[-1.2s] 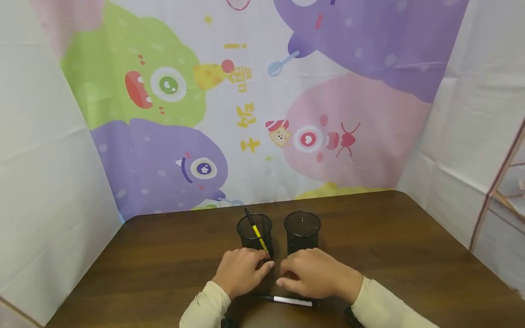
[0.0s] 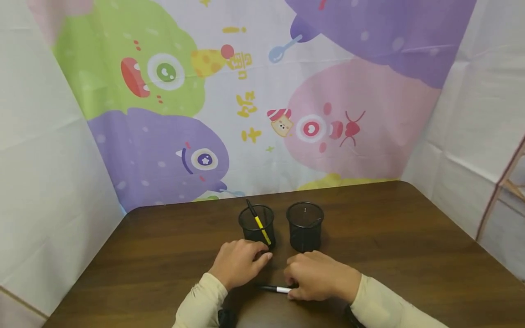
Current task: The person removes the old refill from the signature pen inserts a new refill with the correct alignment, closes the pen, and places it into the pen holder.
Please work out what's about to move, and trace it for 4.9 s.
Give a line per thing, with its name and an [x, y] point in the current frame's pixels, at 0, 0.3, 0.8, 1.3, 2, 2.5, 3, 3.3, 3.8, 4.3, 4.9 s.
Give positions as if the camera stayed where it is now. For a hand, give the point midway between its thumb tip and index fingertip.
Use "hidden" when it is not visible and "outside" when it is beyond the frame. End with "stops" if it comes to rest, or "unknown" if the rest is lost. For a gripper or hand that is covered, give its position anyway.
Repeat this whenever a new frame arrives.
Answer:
white pen barrel: [285, 291] [285, 289] [284, 285] [284, 271] [289, 257] [288, 254] stops
black pen grip section: [268, 288] [268, 287] [268, 285] [272, 269] [272, 254] [272, 253] stops
right hand: [287, 286] [288, 286] [289, 280] [289, 268] [293, 254] [285, 255] [286, 254] [287, 253] [287, 255] [286, 254] [281, 252]

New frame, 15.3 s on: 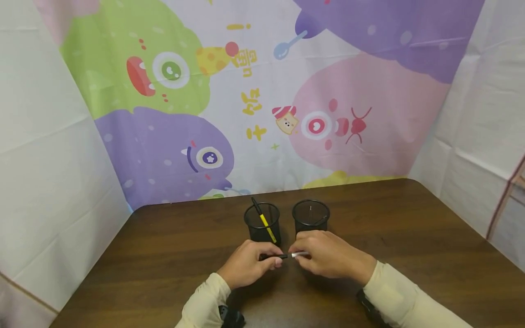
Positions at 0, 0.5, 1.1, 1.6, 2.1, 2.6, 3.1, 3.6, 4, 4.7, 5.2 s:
white pen barrel: [300, 254] [303, 253] [304, 250] [305, 249] [308, 247] [309, 247] [310, 246] [314, 248] [317, 251] [324, 256] [326, 257]
right hand: [289, 251] [292, 250] [295, 247] [297, 247] [300, 245] [302, 245] [304, 243] [309, 247] [314, 249] [320, 255] [322, 254]

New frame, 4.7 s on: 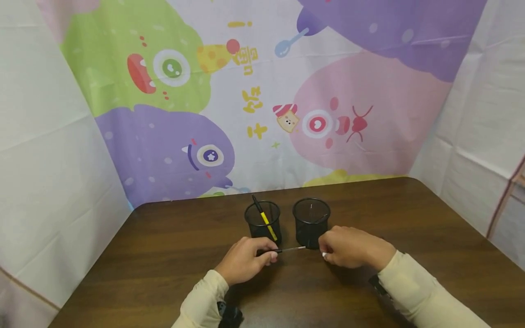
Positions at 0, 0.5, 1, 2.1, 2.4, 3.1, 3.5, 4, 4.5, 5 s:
right hand: [320, 253] [323, 252] [323, 252] [325, 256] [320, 254] [309, 249] [305, 247] [298, 246] [294, 246] [293, 250]

